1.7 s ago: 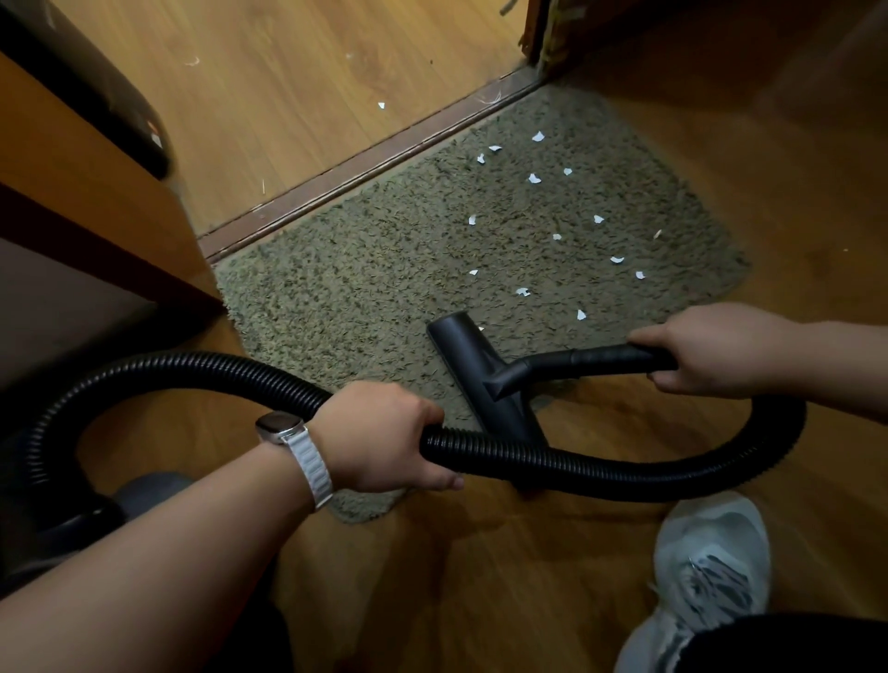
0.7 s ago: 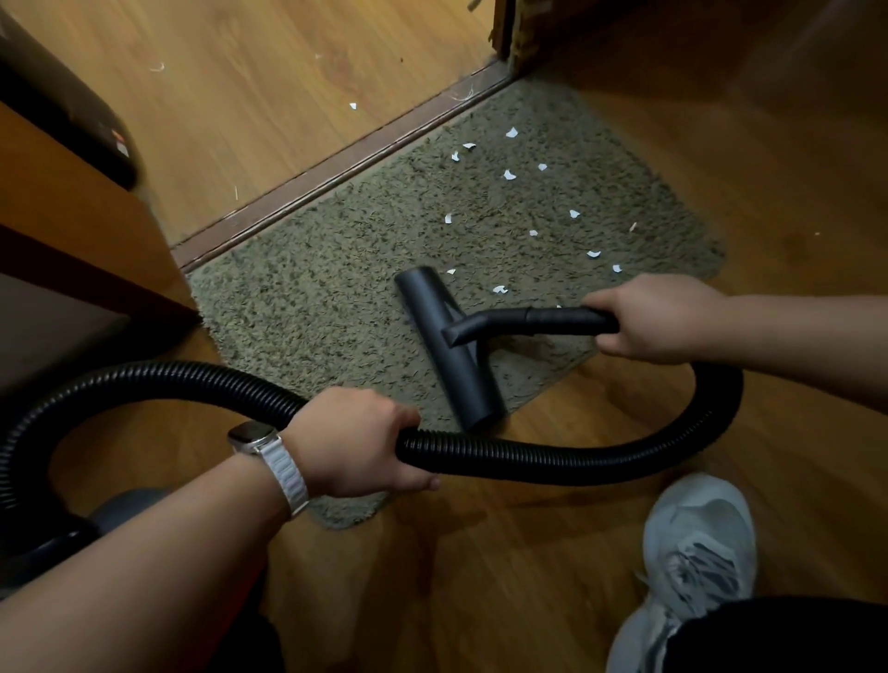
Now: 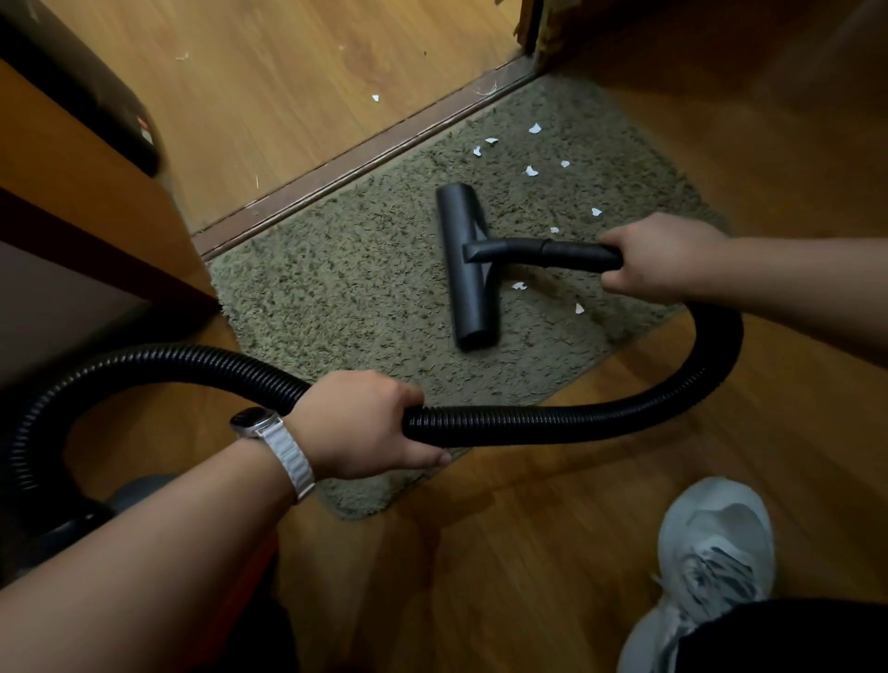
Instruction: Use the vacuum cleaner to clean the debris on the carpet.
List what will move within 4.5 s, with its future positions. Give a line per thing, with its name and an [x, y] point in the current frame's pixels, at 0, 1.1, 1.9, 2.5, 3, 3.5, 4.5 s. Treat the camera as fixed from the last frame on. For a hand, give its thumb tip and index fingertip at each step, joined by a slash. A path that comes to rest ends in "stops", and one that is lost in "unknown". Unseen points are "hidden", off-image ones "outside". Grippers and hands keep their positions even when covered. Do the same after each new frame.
black vacuum hose with floor nozzle: [499, 426] [481, 393] [512, 412] [534, 404] [569, 399] [622, 394] [615, 382]
left hand: [452, 452]/[398, 420] [445, 406]/[393, 385] [461, 428]/[405, 400] [489, 413]/[437, 384] [547, 413]/[490, 388] [613, 405]/[555, 382] [613, 385]/[558, 370]
right hand: [605, 271]/[606, 264] [565, 263]/[563, 256] [654, 296]/[649, 282] [671, 312]/[665, 300] [687, 309]/[684, 295] [768, 327]/[750, 305] [767, 325]/[751, 294]

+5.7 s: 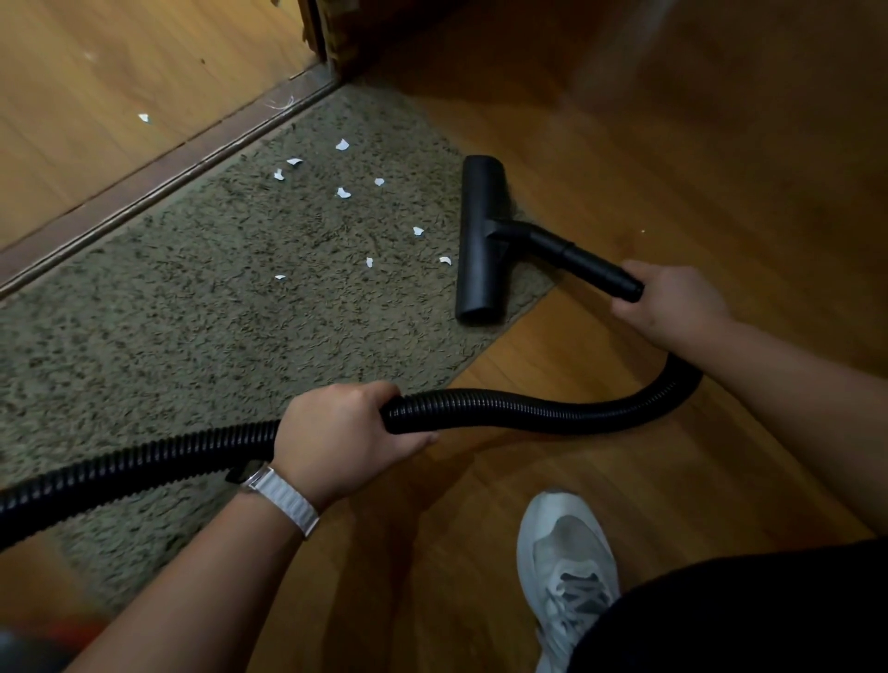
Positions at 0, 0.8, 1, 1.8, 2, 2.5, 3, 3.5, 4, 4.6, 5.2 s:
black vacuum hose with floor nozzle: [451, 408] [452, 411] [450, 420] [403, 422] [398, 430] [424, 430] [440, 442] [392, 429] [360, 426] [367, 375] [366, 329]
left hand: [441, 433]/[390, 420] [437, 437]/[386, 421] [436, 440]/[387, 420] [388, 449]/[334, 432] [381, 457]/[332, 440] [403, 459]/[349, 439] [424, 468]/[374, 435] [369, 453]/[325, 425] [344, 452]/[299, 429] [346, 397]/[294, 388] [358, 341]/[306, 337]
right hand: [614, 296]/[616, 268] [610, 290]/[607, 269] [611, 329]/[603, 305] [488, 288]/[479, 266] [478, 286]/[467, 261] [588, 305]/[581, 287] [590, 332]/[585, 306] [493, 287]/[485, 267] [401, 269]/[402, 258] [480, 231]/[478, 216] [484, 198]/[484, 188]

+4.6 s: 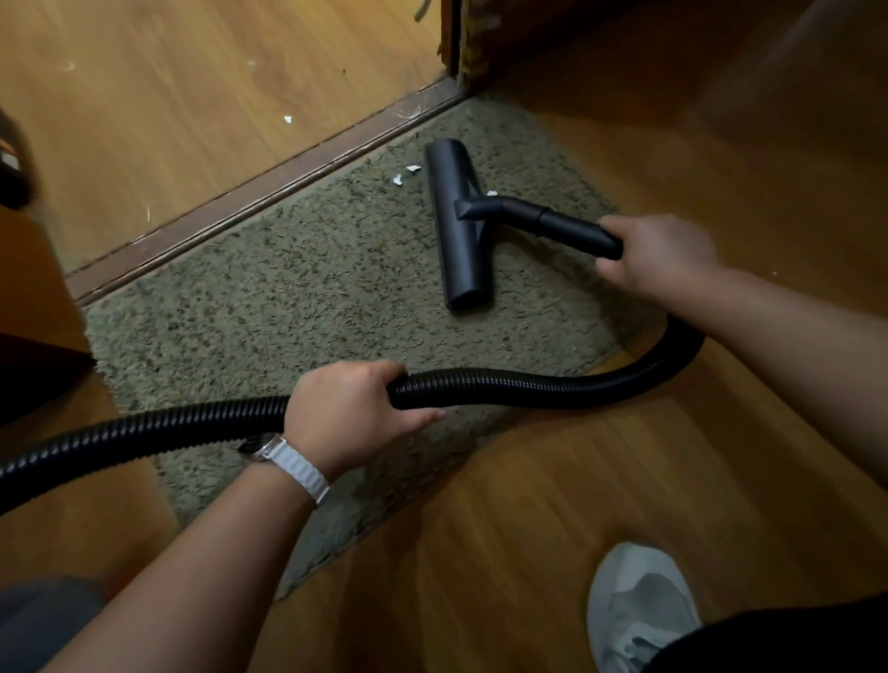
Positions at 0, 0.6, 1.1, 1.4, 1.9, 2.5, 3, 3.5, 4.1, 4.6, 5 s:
black vacuum hose with floor nozzle: [465, 386] [467, 341] [466, 344] [454, 336] [445, 339] [451, 348] [454, 339] [449, 334] [453, 350] [431, 389] [424, 369]
left hand: [451, 406]/[395, 387] [467, 351]/[413, 340] [464, 355]/[413, 341] [455, 345]/[403, 337] [439, 352]/[388, 348] [444, 361]/[394, 353] [450, 357]/[392, 352] [444, 351]/[391, 348] [446, 366]/[390, 354] [416, 408]/[362, 393] [413, 388]/[361, 379]
right hand: [599, 255]/[597, 238] [607, 221]/[608, 211] [593, 210]/[591, 197] [559, 192]/[557, 180] [536, 182]/[532, 172] [568, 194]/[573, 181] [570, 180]/[571, 165] [556, 163]/[559, 151] [538, 205]/[534, 185] [494, 260]/[480, 224] [527, 212]/[529, 194]

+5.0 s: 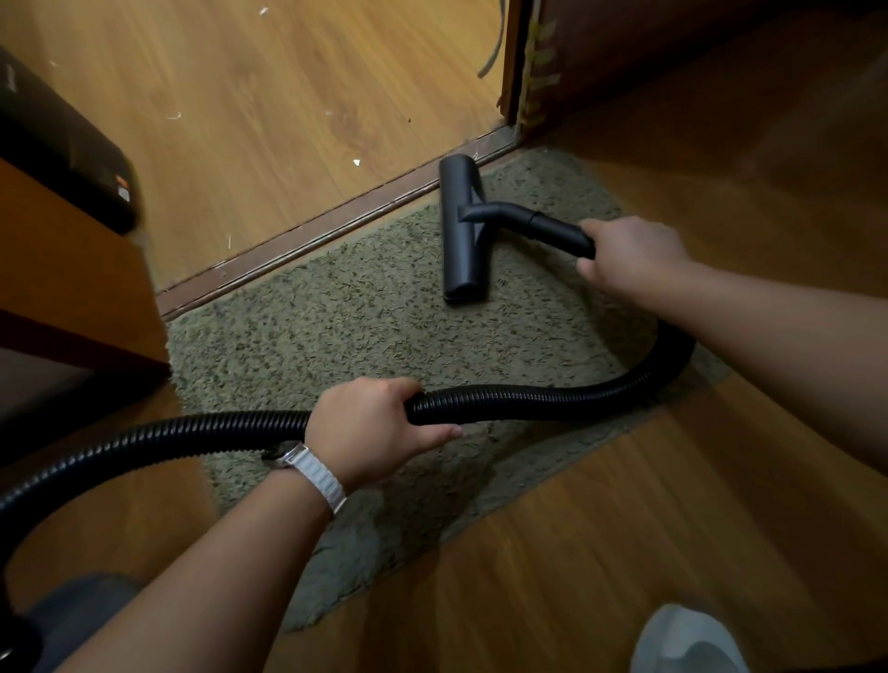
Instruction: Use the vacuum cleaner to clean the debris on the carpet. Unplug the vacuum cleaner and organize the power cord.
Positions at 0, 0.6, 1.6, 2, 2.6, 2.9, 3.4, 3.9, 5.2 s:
black vacuum hose with floor nozzle: [472, 402] [475, 399] [451, 502] [428, 505] [355, 516] stops
left hand: [464, 422]/[413, 408] [466, 419]/[416, 400] [406, 509]/[367, 474] [366, 485]/[348, 444] outside outside outside outside unknown
right hand: [582, 256]/[584, 239] [589, 254]/[591, 237] [534, 379]/[539, 362] [516, 374]/[510, 332] outside outside outside outside unknown

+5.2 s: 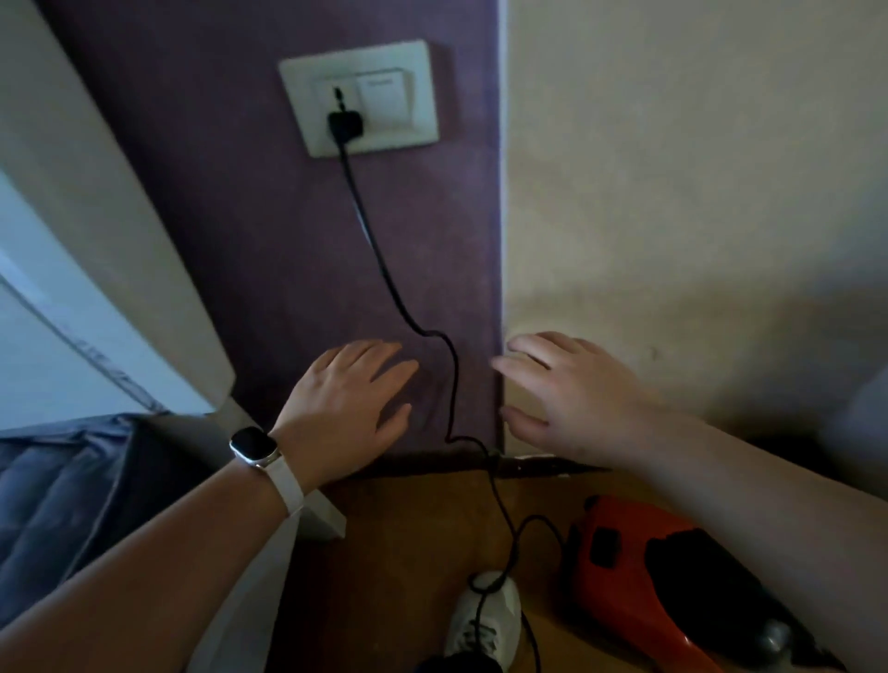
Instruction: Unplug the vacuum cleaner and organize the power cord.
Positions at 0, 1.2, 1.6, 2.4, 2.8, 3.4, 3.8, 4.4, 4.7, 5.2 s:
black power cord with plug: [447, 347] [426, 380] [477, 426] [526, 450] [454, 411] [479, 452] [473, 437] [448, 456] [502, 471] [517, 503]
left hand: [404, 409]/[402, 370] [376, 272]/[355, 312] [383, 377]/[370, 392] [516, 455]/[529, 438] [436, 391]/[429, 412] [483, 397]/[490, 414] [457, 372]/[471, 407] [441, 410]/[422, 421] [527, 484]/[503, 439] [540, 492]/[532, 503]
right hand: [505, 413]/[505, 373] [464, 409]/[488, 428] [568, 430]/[592, 445] [537, 440]/[564, 450] [547, 444]/[566, 464] [506, 457]/[505, 475] [488, 463]/[495, 480] [507, 484]/[509, 498] [524, 469]/[524, 486] [545, 474]/[538, 476]

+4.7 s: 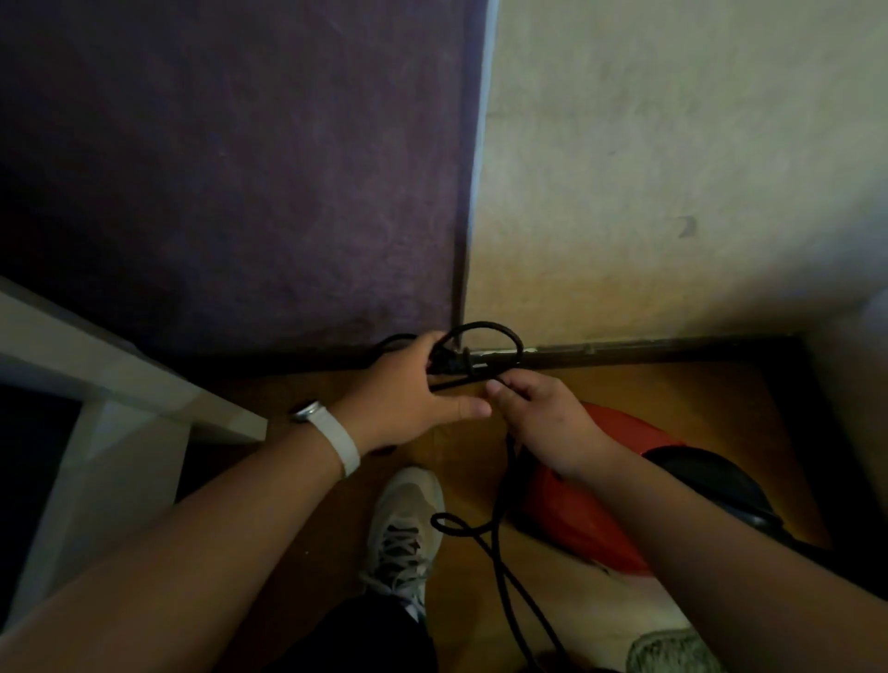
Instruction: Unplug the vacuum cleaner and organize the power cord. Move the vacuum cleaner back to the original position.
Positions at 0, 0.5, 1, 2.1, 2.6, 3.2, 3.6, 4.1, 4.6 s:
red and black canister vacuum cleaner: [645, 493] [645, 493] [645, 493] [701, 516] [706, 530] [809, 551] hidden hidden hidden
black vacuum hose with floor nozzle: [846, 569] [846, 569] [846, 569] outside outside outside hidden hidden hidden
black power cord with plug: [458, 382] [476, 418] [527, 455] [755, 517] [733, 515] [871, 521] hidden hidden hidden
left hand: [492, 406]/[461, 341] [506, 410]/[493, 420] [538, 456]/[548, 438] [768, 552]/[758, 486] [745, 534]/[747, 490] outside/[872, 496] unknown
right hand: [488, 382]/[486, 405] [514, 387]/[506, 390] [571, 355]/[557, 361] [842, 634]/[866, 622] outside outside unknown

